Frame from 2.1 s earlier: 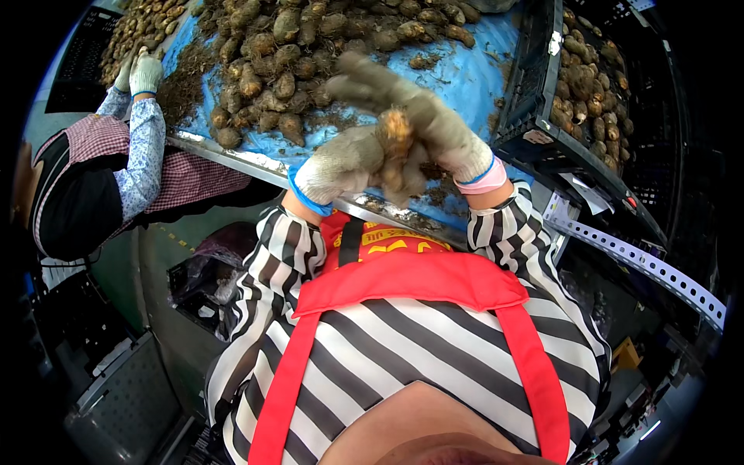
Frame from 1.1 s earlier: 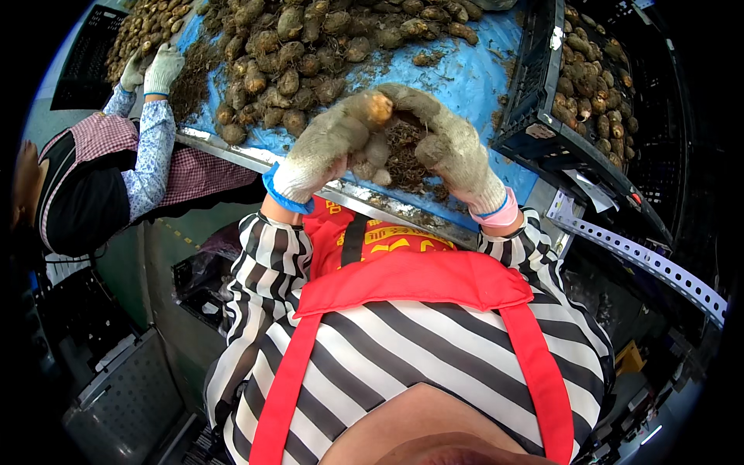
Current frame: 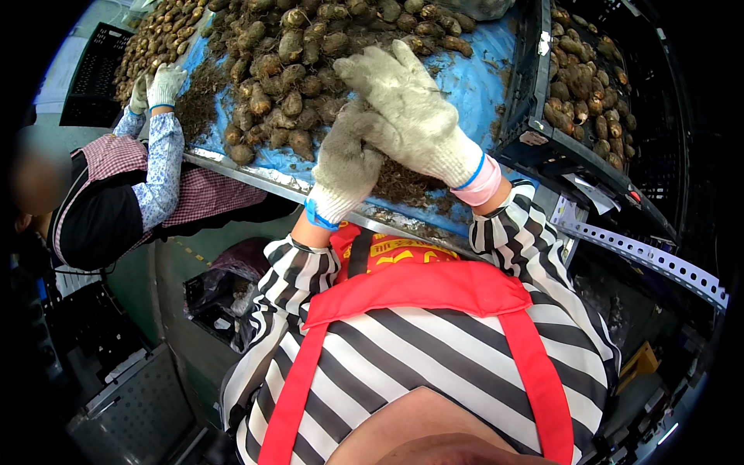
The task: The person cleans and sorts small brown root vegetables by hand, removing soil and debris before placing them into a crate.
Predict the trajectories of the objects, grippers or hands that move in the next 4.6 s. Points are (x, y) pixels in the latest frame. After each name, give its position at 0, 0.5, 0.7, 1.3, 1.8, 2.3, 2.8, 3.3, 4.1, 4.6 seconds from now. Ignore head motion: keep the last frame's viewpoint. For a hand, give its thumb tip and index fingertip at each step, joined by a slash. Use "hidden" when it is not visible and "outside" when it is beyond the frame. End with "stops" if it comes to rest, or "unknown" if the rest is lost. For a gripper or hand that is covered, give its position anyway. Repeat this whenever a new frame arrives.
elongated brown taro root with a curved tip: (370, 105) (363, 83) (362, 97) (389, 125) (363, 99) (363, 104) (373, 115) (350, 101) stops
left hand: (380, 138)/(379, 113) (374, 101)/(347, 71) (376, 109)/(360, 84) (375, 141)/(383, 108) (371, 120)/(376, 85) (379, 123)/(359, 83) (380, 132)/(361, 87) (362, 114)/(335, 80) (362, 128)/(351, 92) (362, 128)/(353, 88)
right hand: (354, 123)/(350, 69) (409, 98)/(410, 84) (437, 91)/(427, 60) (402, 94)/(385, 91) (397, 117)/(384, 105) (389, 106)/(386, 93) (388, 111)/(383, 90) (393, 117)/(394, 107) (395, 122)/(396, 107) (408, 102)/(411, 96)

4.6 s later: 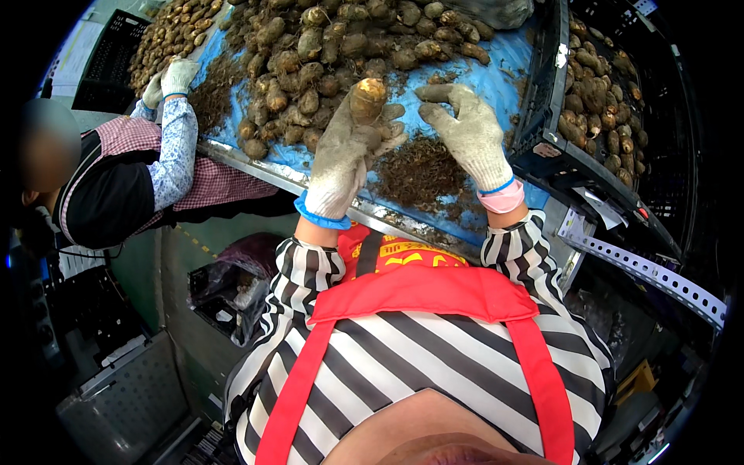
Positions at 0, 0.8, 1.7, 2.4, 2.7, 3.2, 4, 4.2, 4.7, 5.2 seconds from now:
elongated brown taro root with a curved tip: (367, 101) (373, 111) (378, 143) (380, 145) (382, 150) (376, 143) (375, 149) (383, 151) (385, 142) (386, 125)
left hand: (377, 128)/(371, 89) (387, 140)/(376, 95) (403, 168)/(365, 88) (418, 182)/(368, 82) (417, 186)/(375, 85) (407, 186)/(362, 78) (391, 174)/(366, 90) (401, 176)/(369, 89) (397, 169)/(376, 84) (397, 152)/(375, 99)
right hand: (425, 106)/(427, 100) (390, 113)/(386, 96) (401, 113)/(400, 104) (400, 139)/(390, 118) (395, 126)/(396, 117) (415, 116)/(406, 101) (391, 134)/(378, 117) (390, 119)/(381, 110) (402, 132)/(393, 117) (412, 122)/(401, 92)

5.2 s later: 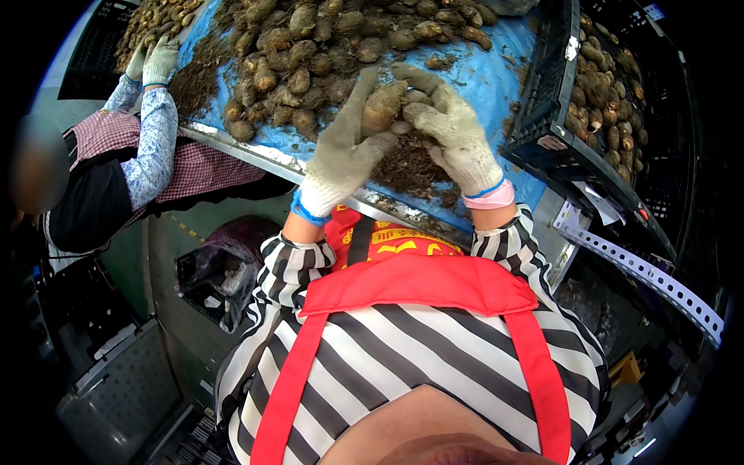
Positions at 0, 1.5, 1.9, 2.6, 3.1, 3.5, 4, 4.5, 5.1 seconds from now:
elongated brown taro root with a curved tip: (382, 108) (389, 116) (392, 126) (406, 129) (399, 119) (404, 117) (393, 115) (402, 109) (391, 124)
left hand: (394, 137)/(371, 80) (401, 147)/(408, 101) (402, 153)/(386, 97) (410, 155)/(392, 93) (395, 141)/(383, 93) (399, 129)/(401, 103) (387, 131)/(392, 96) (387, 128)/(396, 104) (380, 130)/(394, 108)
right hand: (411, 107)/(401, 74) (433, 95)/(422, 76) (414, 122)/(403, 97) (425, 109)/(413, 103) (429, 113)/(412, 93) (415, 114)/(409, 91) (408, 137)/(414, 104) (409, 135)/(414, 92) (414, 142)/(393, 107)

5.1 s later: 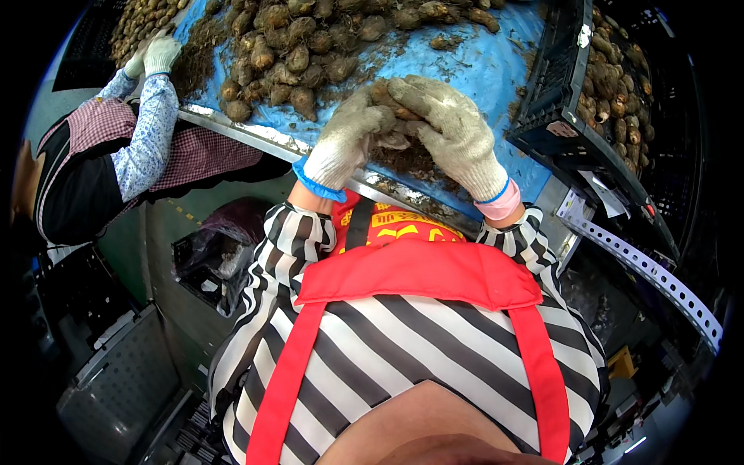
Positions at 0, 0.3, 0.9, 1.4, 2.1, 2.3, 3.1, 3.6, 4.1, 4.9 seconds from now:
elongated brown taro root with a curved tip: (393, 102) (392, 108) (405, 102) (425, 94) (388, 111) (393, 96) hidden hidden hidden hidden
left hand: (382, 109)/(396, 87) (376, 114)/(390, 93) (376, 122)/(380, 99) (383, 100)/(377, 60) (339, 103)/(349, 88) (330, 110)/(333, 92) (326, 129)/(335, 121) (340, 140)/(343, 130) (278, 109)/(258, 99) (327, 97)/(315, 72)
right hand: (417, 122)/(396, 84) (408, 125)/(394, 91) (416, 116)/(410, 86) (464, 90)/(412, 88) (408, 122)/(386, 122) (422, 106)/(392, 100) (374, 62)/(379, 55) (292, 104)/(276, 91) (383, 78)/(371, 50) (420, 25)/(425, 20)

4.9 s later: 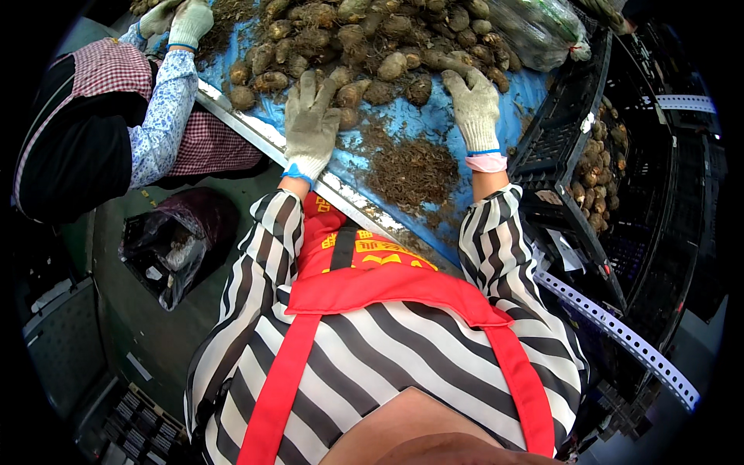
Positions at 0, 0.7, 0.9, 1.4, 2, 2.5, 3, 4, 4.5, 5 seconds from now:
small oval brown taro root: (393, 66) (393, 66) (393, 66) (407, 70) (412, 119) (432, 129) (444, 142) (444, 131) (445, 153) (444, 163)
left hand: (334, 110)/(331, 83) (339, 112)/(325, 82) (332, 112)/(323, 82) (354, 122)/(346, 96) (403, 137)/(404, 95) (420, 145)/(417, 99) (426, 152)/(432, 104) (420, 134)/(422, 88) (433, 154)/(425, 115) (421, 170)/(430, 128)
right hand: (447, 70)/(450, 66) (437, 66)/(435, 63) (452, 81)/(458, 71) (403, 86)/(419, 69) (419, 127)/(421, 115) (440, 139)/(438, 130) (450, 141)/(455, 122) (436, 148)/(441, 137) (461, 148)/(452, 125) (447, 137)/(445, 126)

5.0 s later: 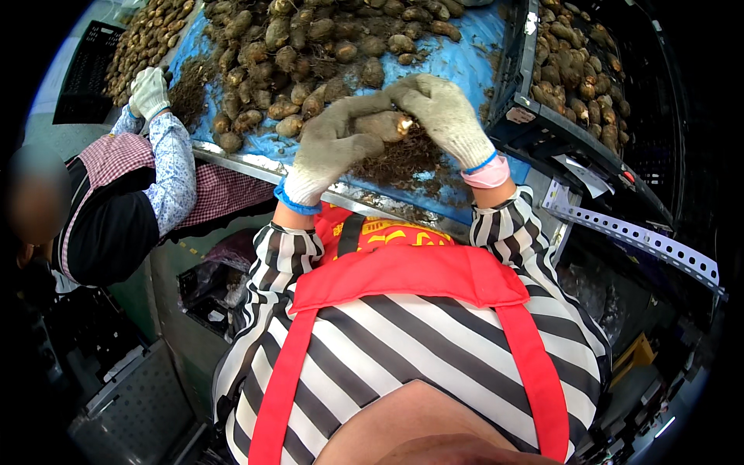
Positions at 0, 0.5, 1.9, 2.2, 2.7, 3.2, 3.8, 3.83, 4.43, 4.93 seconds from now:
small oval brown taro root: (382, 127) (374, 111) (367, 117) (367, 113) (373, 113) (402, 134) (393, 155) (395, 149) (388, 117) (348, 87)
left hand: (379, 143)/(378, 102) (376, 118)/(368, 87) (381, 127)/(360, 90) (381, 125)/(361, 88) (387, 124)/(375, 91) (417, 147)/(401, 117) (391, 152)/(405, 133) (394, 150)/(407, 130) (396, 140)/(388, 98) (370, 98)/(347, 60)
right hand: (400, 103)/(398, 95) (398, 117)/(392, 99) (396, 130)/(392, 113) (402, 129)/(395, 102) (418, 105)/(405, 90) (395, 109)/(379, 94) (381, 106)/(364, 86) (388, 100)/(372, 79) (381, 127)/(374, 67) (405, 106)/(404, 67)

